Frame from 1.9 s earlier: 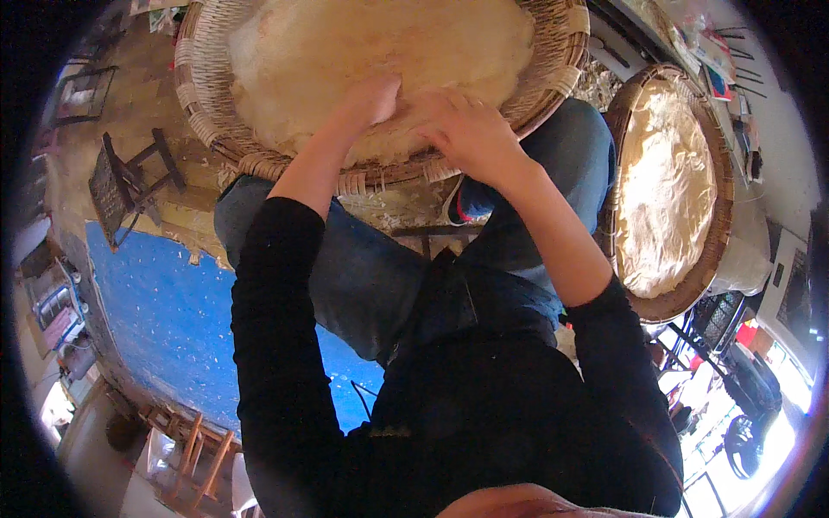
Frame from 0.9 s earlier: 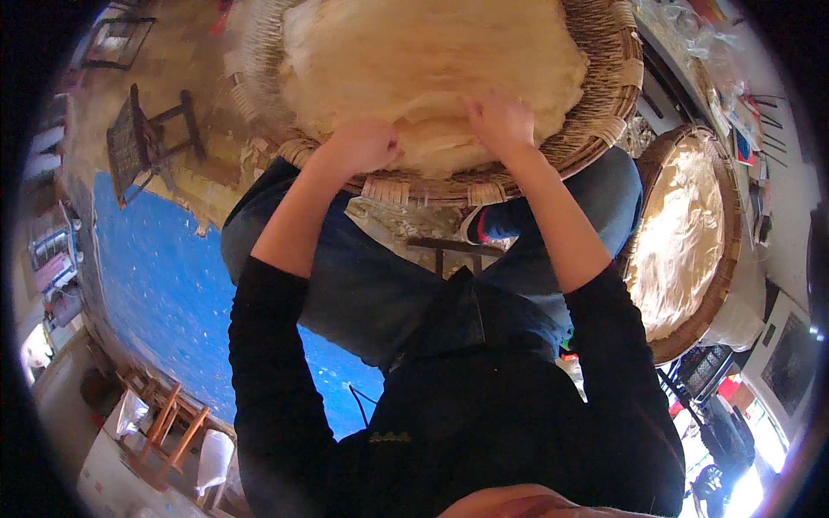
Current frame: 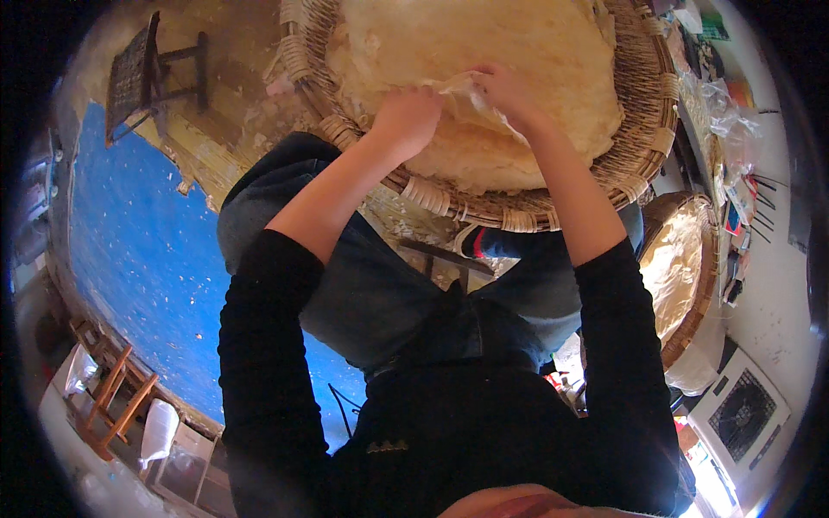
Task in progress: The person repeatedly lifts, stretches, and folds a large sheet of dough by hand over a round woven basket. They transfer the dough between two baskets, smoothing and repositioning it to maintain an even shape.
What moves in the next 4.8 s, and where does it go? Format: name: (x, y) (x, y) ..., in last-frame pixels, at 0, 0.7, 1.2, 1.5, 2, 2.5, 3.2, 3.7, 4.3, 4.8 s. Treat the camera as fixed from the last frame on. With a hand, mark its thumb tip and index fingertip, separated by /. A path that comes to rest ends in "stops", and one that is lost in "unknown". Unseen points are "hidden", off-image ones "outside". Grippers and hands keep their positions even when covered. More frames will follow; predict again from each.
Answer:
thin round dough sheet: (471, 54) (470, 40) (495, 46) (551, 39) (650, 40) hidden (573, 210) (650, 271) (669, 421) (727, 331)
left hand: (433, 118)/(430, 105) (478, 125)/(481, 112) (433, 113)/(424, 110) (423, 112)/(422, 109) (424, 117)/(425, 111) (467, 126)/(459, 116) (546, 180)/(551, 183) (572, 89)/(575, 82) (676, 271)/(678, 269) (760, 259)/(755, 259)
right hand: (470, 73)/(465, 74) (476, 64)/(475, 46) outside (704, 8)/outside unknown

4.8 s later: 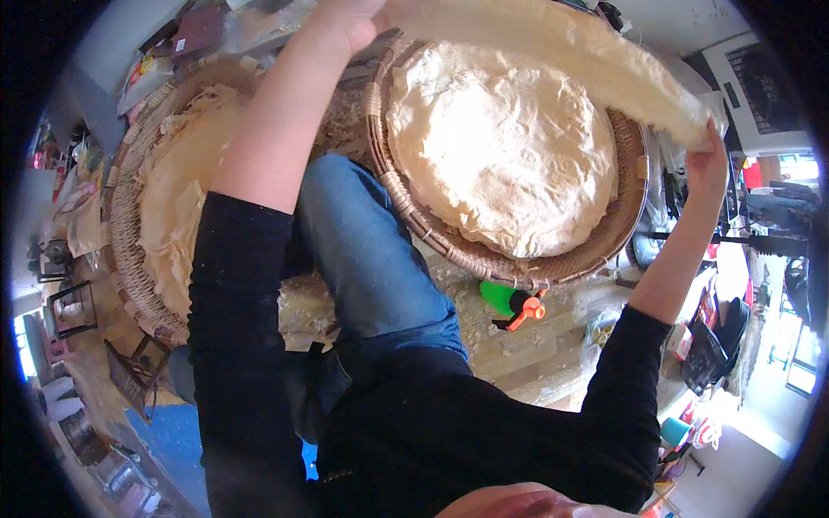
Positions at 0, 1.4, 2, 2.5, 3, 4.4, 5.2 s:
thin round dough sheet: (557, 45) (472, 131) (472, 131) (472, 131) (472, 131) hidden hidden
thin round dough sheet: (184, 194) (218, 216) (184, 210) (159, 206) (166, 175) (501, 150) (484, 132)
thin round dough sheet: hidden hidden hidden (205, 253) (205, 253) (205, 253) (205, 224)
left hand: outside (209, 251)/(203, 251) (163, 219)/(166, 215) (163, 237)/(156, 229) (75, 257)/(64, 246) (468, 214)/(464, 178) (248, 257)/(244, 255)
right hand: (710, 122)/(701, 113) (528, 173)/(545, 160) (245, 226)/(244, 225) (153, 107)/(162, 113) unknown

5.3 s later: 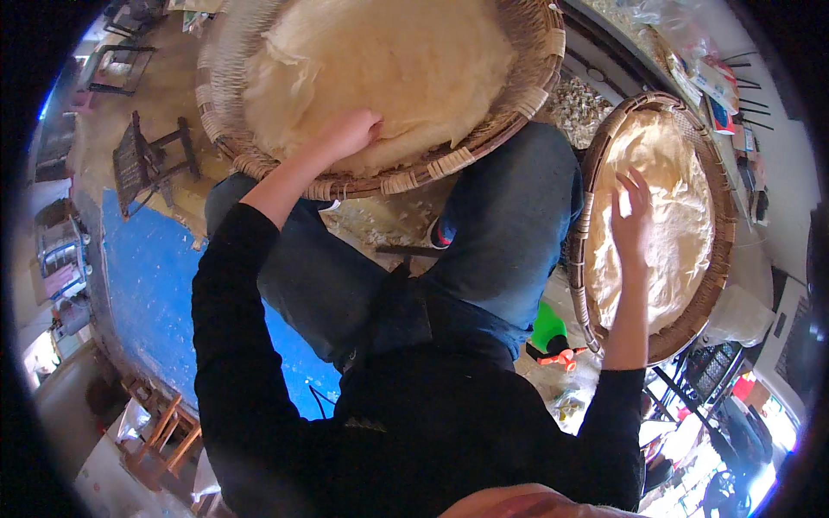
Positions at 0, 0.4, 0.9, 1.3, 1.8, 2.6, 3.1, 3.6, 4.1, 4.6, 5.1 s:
thin round dough sheet: (378, 75) (363, 69) (291, 26) (298, 40) outside (557, 202) (716, 141) (690, 235) (693, 245) (681, 233) (678, 219)
left hand: (380, 132)/(373, 128) (386, 111)/(383, 108) (313, 27)/(312, 19) (392, 103)/(400, 85) (389, 111)/(384, 100) (349, 127)/(381, 116) outside (645, 210)/(639, 196) (650, 235)/(648, 224) (637, 193)/(655, 180) (636, 154)/(629, 137)
right hand: (616, 188)/(619, 174) (401, 139)/(410, 135) (379, 131)/(394, 127) outside unknown

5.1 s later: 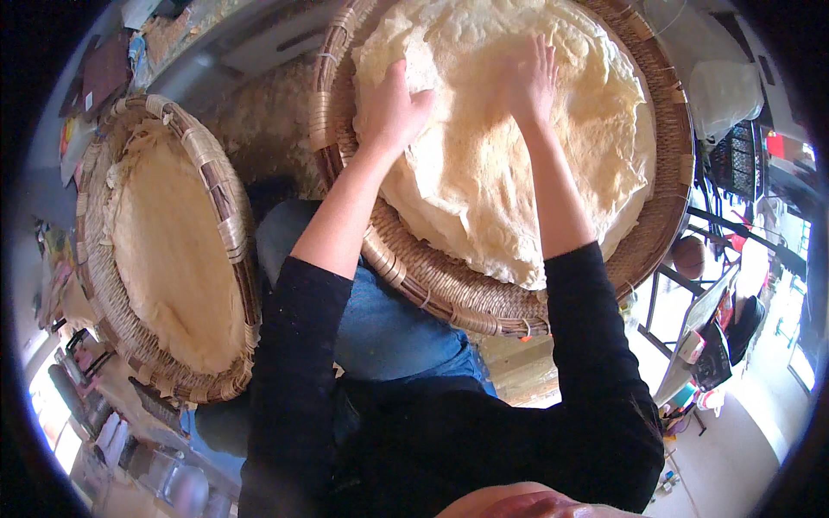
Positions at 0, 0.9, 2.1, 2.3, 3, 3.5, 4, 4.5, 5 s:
thin round dough sheet: (503, 136) (501, 132) (375, 280) stops
thin round dough sheet: (177, 246) (177, 246) (177, 246) (199, 263) (168, 288) (121, 236) (89, 355) (349, 123) (602, 122)
left hand: (418, 75)/(400, 63) (448, 206)/(432, 131) (214, 298)/(208, 288) (238, 285)/(241, 277) (186, 310)/(172, 303) (239, 298)/(206, 277) (144, 337)/(136, 312) (74, 223)/(80, 214) (503, 155)/(480, 144)
right hand: (508, 53)/(529, 32) (407, 57)/(437, 22) (267, 318)/(252, 312) (248, 322)/(240, 302) (166, 254)/(174, 253) unknown

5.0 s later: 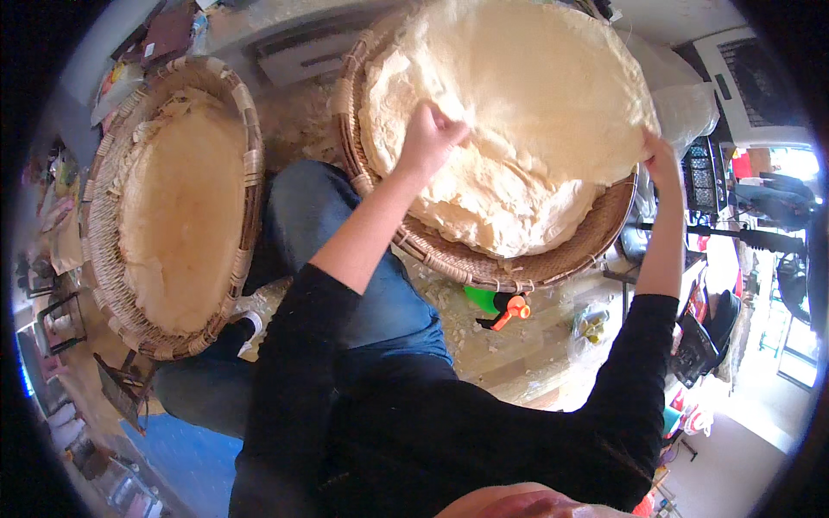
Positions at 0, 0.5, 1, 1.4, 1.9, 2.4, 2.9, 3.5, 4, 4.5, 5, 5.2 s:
thin round dough sheet: (531, 91) (482, 138) (470, 126) stops
thin round dough sheet: (181, 214) (181, 214) (181, 214) (181, 214) (186, 240) (196, 240) (166, 249) (159, 228) (96, 269) (118, 246) (173, 200) (312, 54)
left hand: (466, 123)/(450, 117) (476, 185)/(475, 154) (453, 196)/(453, 177) (223, 269)/(219, 263) (230, 256)/(234, 257) (219, 232)/(221, 234) (185, 235)/(181, 234) (142, 265)/(140, 260) (56, 334)/(51, 329) unknown
right hand: (642, 136)/(638, 127) (554, 148)/(578, 139) (562, 147)/(585, 141) (477, 118)/(478, 98) (242, 205)/(243, 200) (260, 181)/(260, 179) (212, 228)/(220, 234) (230, 165)/(222, 148) (76, 99)/(71, 116) unknown

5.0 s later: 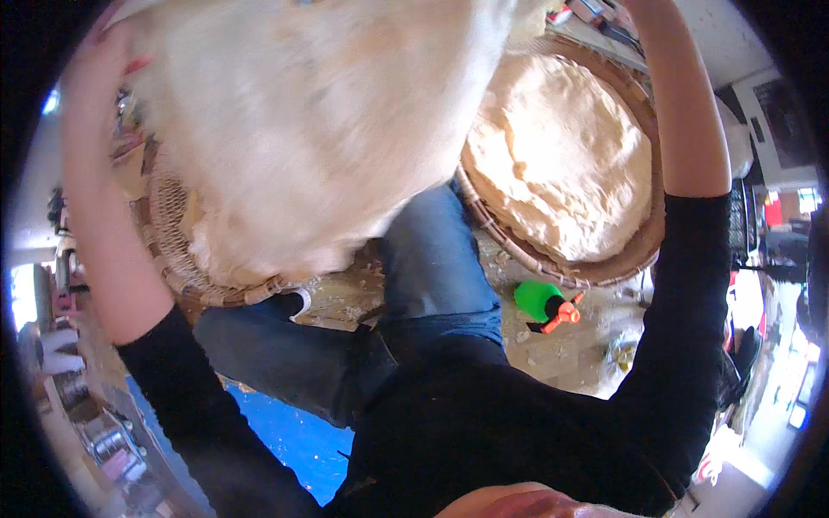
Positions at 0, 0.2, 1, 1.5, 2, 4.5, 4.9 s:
thin round dough sheet: (324, 117) (479, 44) (557, 165) (554, 140) (525, 120) stops
thin round dough sheet: (295, 188) (295, 188) (295, 188) (295, 188) (295, 188) (553, 163) (595, 64)
right hand: outside (717, 34)/(704, 24) (618, 218)/(620, 208) (491, 87)/(517, 74) (490, 91)/(513, 80) unknown

